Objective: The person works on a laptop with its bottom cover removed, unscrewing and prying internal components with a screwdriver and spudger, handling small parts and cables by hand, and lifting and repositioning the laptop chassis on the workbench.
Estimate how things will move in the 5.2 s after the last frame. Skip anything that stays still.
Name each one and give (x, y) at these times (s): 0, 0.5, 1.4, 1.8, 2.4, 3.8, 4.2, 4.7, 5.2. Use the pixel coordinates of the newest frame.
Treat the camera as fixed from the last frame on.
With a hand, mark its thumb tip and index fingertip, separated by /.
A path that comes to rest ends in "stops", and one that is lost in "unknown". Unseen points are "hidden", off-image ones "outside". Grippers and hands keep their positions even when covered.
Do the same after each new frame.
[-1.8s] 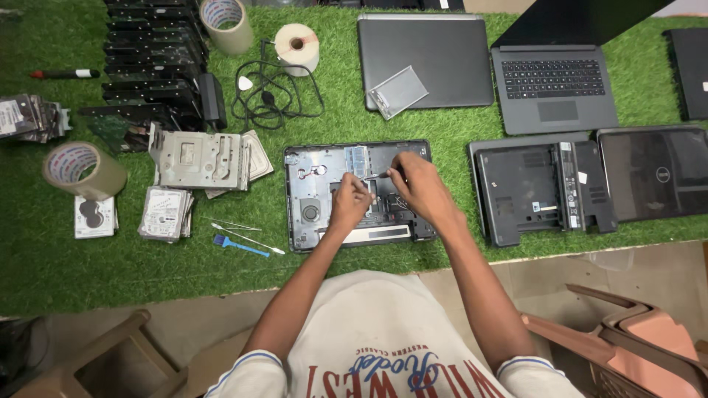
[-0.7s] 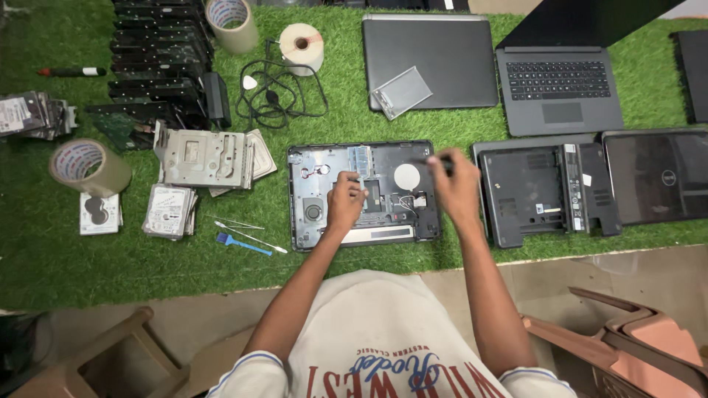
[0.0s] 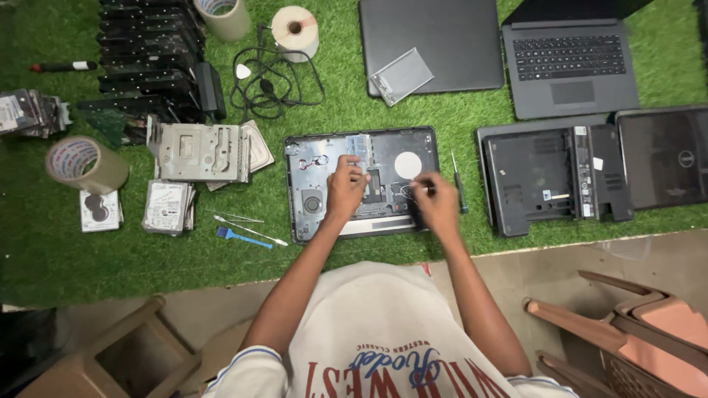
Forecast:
small silver metal bracket: hidden (365, 187) (366, 185) (361, 189) (321, 198) (351, 184) (353, 184) (356, 185) (358, 184)
left hand: (369, 175)/(357, 158) (366, 179)/(356, 163) (362, 171)/(351, 160) (358, 181)/(358, 178) (321, 186)/(321, 187) (342, 178)/(336, 185) (344, 178)/(339, 184) (348, 181)/(341, 184) (351, 183)/(346, 185)
right hand: (413, 183)/(416, 179) (367, 185)/(370, 177) (370, 187)/(368, 184) (368, 195)/(366, 191) (367, 203)/(362, 202) (377, 201)/(384, 196) stops

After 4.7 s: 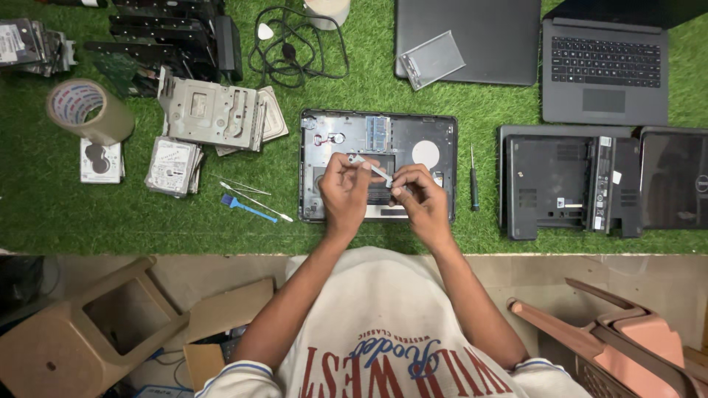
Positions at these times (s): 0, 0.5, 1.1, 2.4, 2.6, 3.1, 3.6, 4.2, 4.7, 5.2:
right hand: (394, 190)/(395, 186) (398, 189)/(399, 184) (401, 188)/(403, 182) (403, 184)/(404, 180) (404, 186)/(406, 181) (403, 186)/(408, 181) (402, 188)/(406, 182) (398, 187)/(401, 180) (396, 188)/(404, 186) (399, 190)/(406, 190)

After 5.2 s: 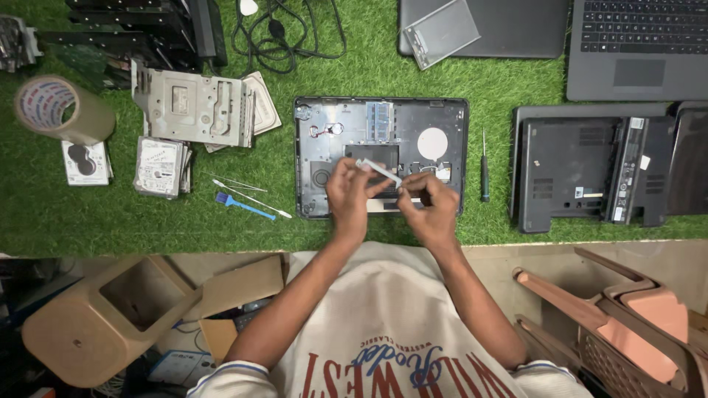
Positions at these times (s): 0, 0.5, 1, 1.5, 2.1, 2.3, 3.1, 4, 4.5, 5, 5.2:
small silver metal bracket: (379, 170) (384, 196) (371, 201) (381, 206) (386, 215) (387, 215) (385, 214) (363, 205) (354, 203) (360, 201) (364, 200)
left hand: (365, 167)/(365, 168) (353, 181)/(354, 168) (372, 210)/(369, 212) (385, 212)/(386, 208) (392, 221)/(390, 213) (391, 220)/(391, 212) (392, 219)/(389, 219) (358, 199)/(360, 203) (349, 198)/(353, 202) (349, 193)/(352, 195) (354, 193)/(357, 195)
right hand: (402, 190)/(410, 191) (413, 211)/(414, 208) (409, 210)/(410, 208) (413, 205)/(413, 202) (414, 203)/(416, 199) (415, 201)/(417, 199) (413, 204)/(411, 197) (410, 190)/(409, 183) (394, 184)/(383, 178) (389, 219)/(391, 214) (390, 220)/(391, 216)

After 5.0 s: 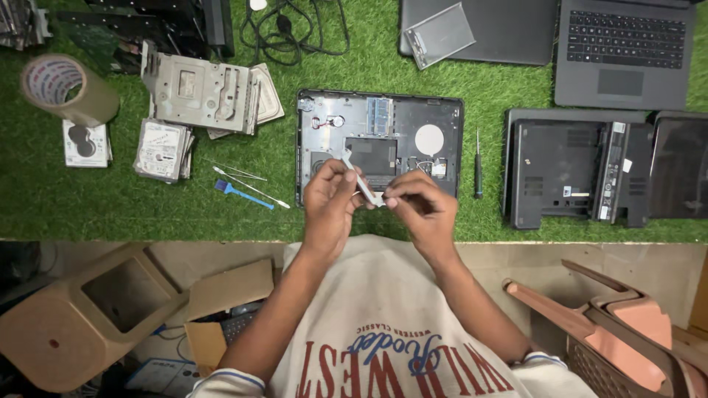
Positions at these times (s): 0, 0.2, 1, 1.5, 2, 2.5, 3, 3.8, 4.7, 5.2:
small silver metal bracket: (362, 182) (366, 181) (373, 186) (374, 184) (376, 186) (381, 187) (383, 189) (388, 187) (429, 177) (557, 160)
left hand: (352, 175)/(354, 177) (356, 173)/(359, 175) (361, 176)/(362, 179) (362, 175)/(365, 179) (366, 177)/(367, 182) (370, 180)/(370, 183) (374, 179)/(378, 182) (382, 181)/(381, 187) (394, 183)/(397, 174) (354, 178)/(357, 172)
right hand: (389, 201)/(391, 196) (390, 202)/(392, 197) (402, 206)/(402, 200) (403, 208)/(406, 201) (405, 211)/(407, 211) (409, 212)/(413, 214) (416, 217)/(421, 217) (397, 212)/(408, 196) (432, 192)/(439, 187) (553, 168)/(561, 167)

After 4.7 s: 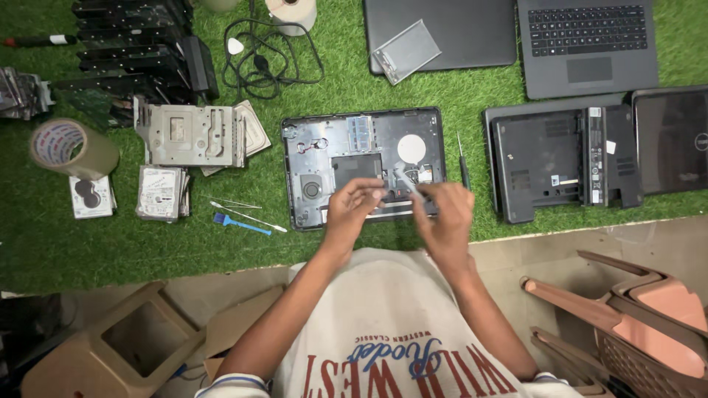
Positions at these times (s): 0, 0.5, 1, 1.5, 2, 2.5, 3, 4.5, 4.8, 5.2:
small silver metal bracket: (409, 184) (537, 151) (545, 152) stops
left hand: (378, 194)/(381, 185) (341, 195)/(345, 189) (333, 197)/(335, 190) (333, 198)/(335, 190) (326, 193)/(327, 185) (287, 187)/(286, 180) (298, 189)/(282, 172) (301, 183)/(283, 168) (310, 197)/(280, 158) (313, 188)/(279, 158)
right hand: (415, 198)/(420, 192) (535, 159)/(542, 157) (543, 155)/(553, 154) (543, 156)/(551, 156) (541, 159)/(550, 157) (518, 164)/(522, 164) (436, 172)/(448, 162) stops

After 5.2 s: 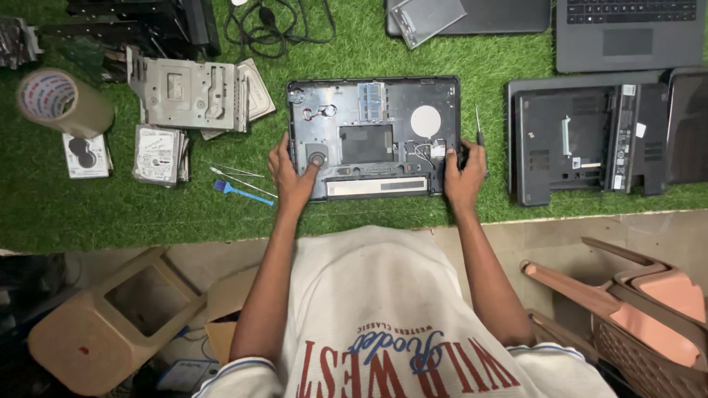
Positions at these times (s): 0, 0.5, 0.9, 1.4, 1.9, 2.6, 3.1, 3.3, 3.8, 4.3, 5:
left hand: (319, 159)/(284, 124) (316, 163)/(284, 125) (318, 161)/(285, 122) (316, 159)/(284, 121) (315, 161)/(285, 122) (314, 165)/(286, 122) (320, 160)/(286, 124) (322, 157)/(283, 123) (366, 104)/(332, 62) (363, 102)/(340, 72) (308, 134)/(286, 117)

